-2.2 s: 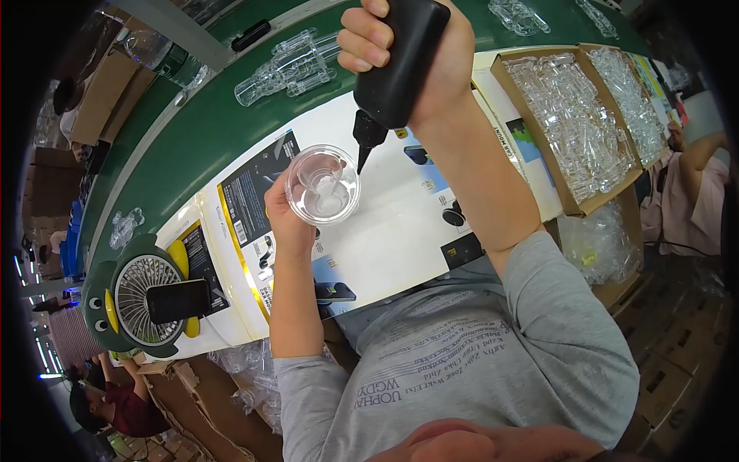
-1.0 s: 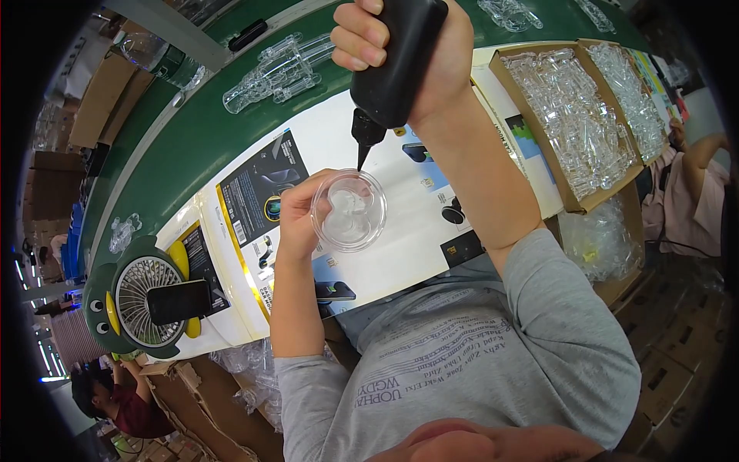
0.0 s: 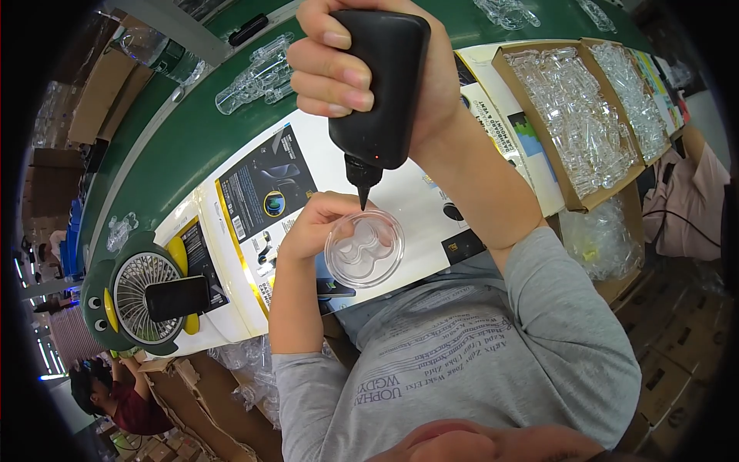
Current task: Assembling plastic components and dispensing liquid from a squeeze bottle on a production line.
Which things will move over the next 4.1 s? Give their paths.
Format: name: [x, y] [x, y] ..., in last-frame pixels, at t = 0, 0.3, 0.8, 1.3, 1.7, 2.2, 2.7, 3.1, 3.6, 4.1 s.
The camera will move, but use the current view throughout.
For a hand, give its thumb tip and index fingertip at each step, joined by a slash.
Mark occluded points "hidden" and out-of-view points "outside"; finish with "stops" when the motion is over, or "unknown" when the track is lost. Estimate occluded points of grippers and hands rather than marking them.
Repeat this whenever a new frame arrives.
black squeeze bottle: [378, 92] [368, 101] [357, 113] [374, 50] [392, 110] stops
clear plastic insert with round flange: [364, 248] [370, 253] [376, 254] [327, 231] [318, 218] [323, 171] [337, 102] outside outside [431, 1]
left hand: [348, 233]/[376, 220] [358, 235]/[390, 229] [362, 237]/[389, 229] [321, 215]/[347, 213] [299, 201]/[343, 195] [279, 164]/[296, 128] [288, 170]/[287, 121] [303, 136]/[326, 122] [329, 128]/[351, 117] [321, 136]/[339, 124]
right hand: outside/[354, 24] outside/[340, 40] [329, 0]/[309, 73] outside/[347, 11] [342, 126]/[342, 117] [369, 172]/[343, 130] [352, 152]/[352, 121] outside/[478, 4] outside [469, 25]/[455, 16]

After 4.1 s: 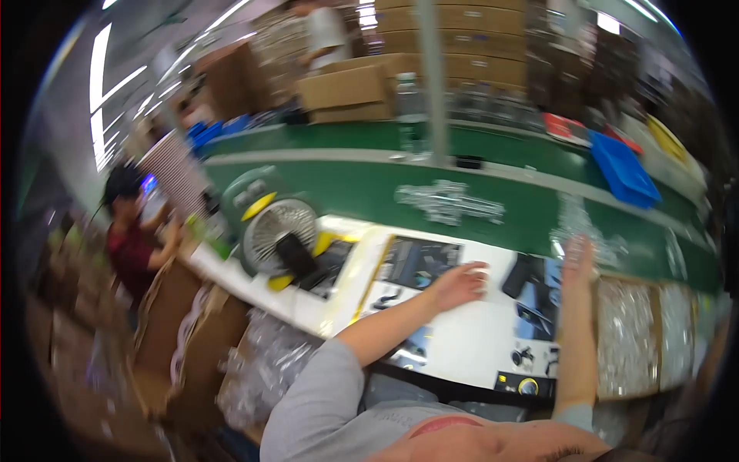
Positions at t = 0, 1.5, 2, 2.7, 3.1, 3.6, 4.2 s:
clear plastic insert with round flange: [573, 219] [590, 264] [582, 257] stops
clear plastic body with side tubes: [591, 245] [567, 246] [567, 243] [568, 243] [568, 244] [565, 242] [570, 246]
left hand: [473, 265]/[486, 266] [453, 260]/[463, 260] [453, 260]/[463, 260] [463, 268]/[468, 270] stops
right hand: [586, 246]/[580, 236] [568, 256]/[567, 253] [558, 254]/[559, 250] stops

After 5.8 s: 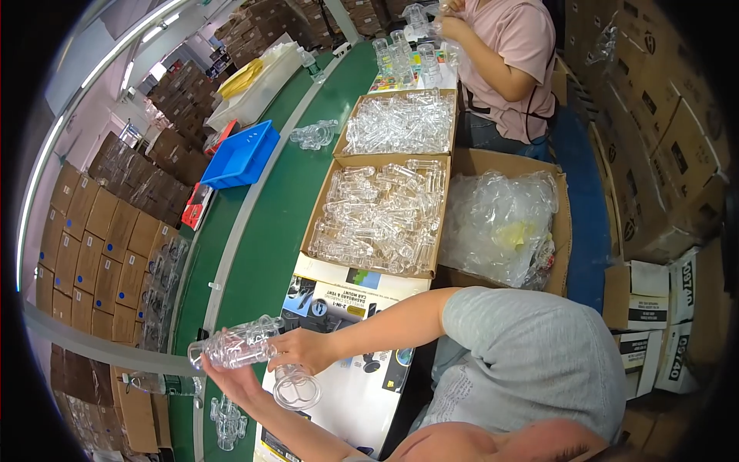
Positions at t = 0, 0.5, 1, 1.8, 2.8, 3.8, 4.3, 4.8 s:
clear plastic insert with round flange: [296, 383] [267, 342] [192, 344] [225, 379] [251, 400] [254, 414] outside hidden
clear plastic body with side tubes: [237, 345] [208, 415] [214, 438] [210, 433] [213, 437] [215, 450] outside hidden
left hand: [200, 356]/[211, 337] [174, 438]/[172, 414] outside outside/[174, 446] outside/[169, 441] outside [214, 446]/[188, 401] [231, 444]/[203, 403]
right hand: [292, 373]/[275, 368] [277, 367]/[263, 338] [212, 387]/[198, 356] [250, 396]/[216, 364] [277, 404]/[240, 382] [277, 413]/[237, 397] [307, 458]/[271, 448] [302, 454]/[274, 447]

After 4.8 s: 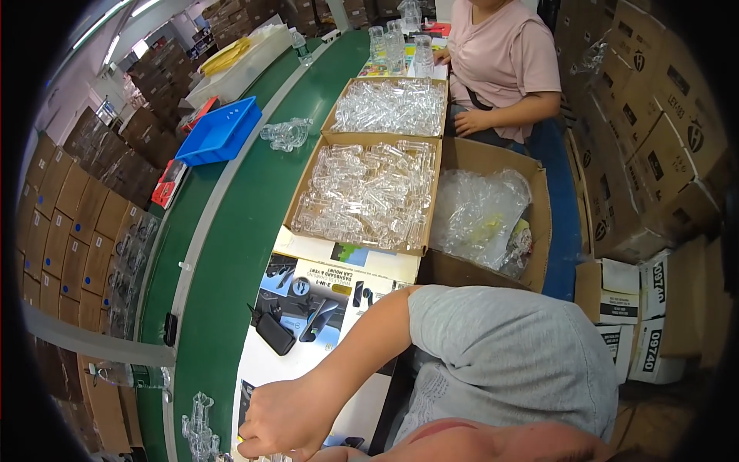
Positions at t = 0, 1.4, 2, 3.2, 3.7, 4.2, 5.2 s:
clear plastic insert with round flange: hidden hidden hidden hidden [263, 364] [253, 322] [226, 229]
clear plastic body with side tubes: hidden [239, 437] [279, 443] [310, 452] [253, 435] [253, 395] [211, 278]
left hand: [215, 441]/[179, 391] [252, 428]/[205, 398] [259, 437]/[206, 421] [258, 456]/outside outside [247, 450]/[241, 440] [187, 311]/[190, 309]
right hand: [294, 448]/[262, 441] [267, 451]/[249, 437] [317, 450]/[290, 433] [316, 447]/[290, 432] [265, 392]/[241, 384] [256, 343]/[240, 348] [281, 399]/[272, 402]

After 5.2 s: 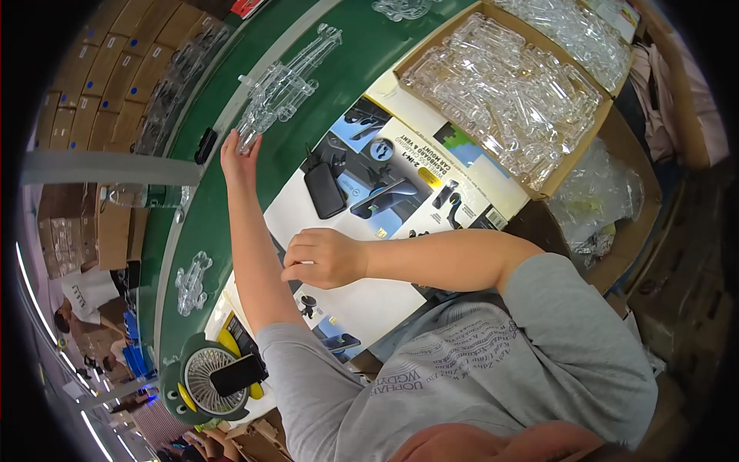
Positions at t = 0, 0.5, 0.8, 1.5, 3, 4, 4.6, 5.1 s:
black squeeze bottle: [324, 188] [324, 188] [324, 188] [324, 196] [234, 146] [267, 154] [299, 157] [296, 190]
clear plastic body with side tubes: [274, 100] [229, 173] stops
clear plastic insert with round flange: hidden hidden hidden hidden hidden [276, 238] [294, 251] [291, 257]
left hand: [231, 132]/[236, 130] [236, 136]/[235, 141] [194, 210]/[187, 198] [327, 397]/[322, 398] [328, 420]/[310, 420] [246, 240]/[256, 214] [313, 243]/[278, 232] [314, 249]/[275, 239]
right hand: [300, 273]/[290, 276] [304, 276]/[294, 278] [309, 257]/[294, 263] [305, 232]/[291, 236] [216, 202]/[194, 176] [252, 66]/[231, 116] [239, 102]/[223, 163] [222, 164]/[226, 214]

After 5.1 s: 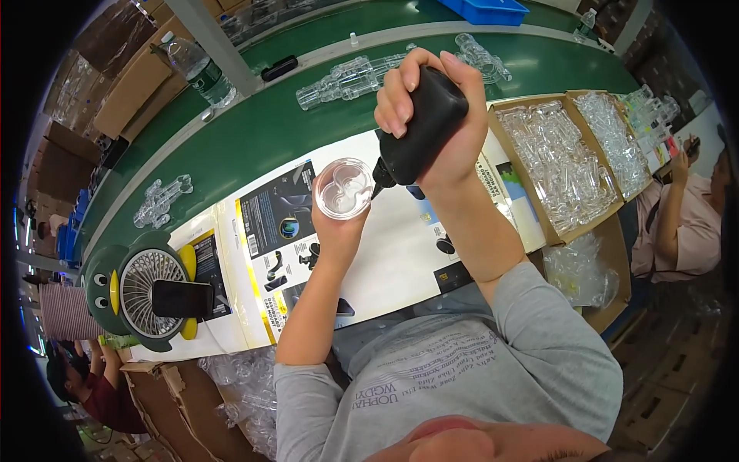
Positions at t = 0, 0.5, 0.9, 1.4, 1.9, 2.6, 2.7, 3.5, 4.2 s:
black squeeze bottle: [420, 127] [415, 129] [421, 124] [426, 119] [432, 114] [444, 103] stops
clear plastic insert with round flange: [344, 191] [341, 192] [341, 192] [342, 194] [345, 196] [354, 189] [354, 189] [354, 179] [355, 190]
left hand: [370, 195]/[340, 165] [368, 195]/[339, 166] [370, 193]/[340, 168] [370, 195]/[340, 171] [372, 198]/[345, 171] [379, 202]/[342, 172] [378, 201]/[342, 170] [351, 190]/[336, 159] [344, 185]/[346, 165]
right hand: [452, 56]/[417, 85] [445, 58]/[412, 88] [452, 57]/[417, 86] [460, 51]/[425, 79] [466, 44]/[432, 70] [477, 38]/[447, 60] stops

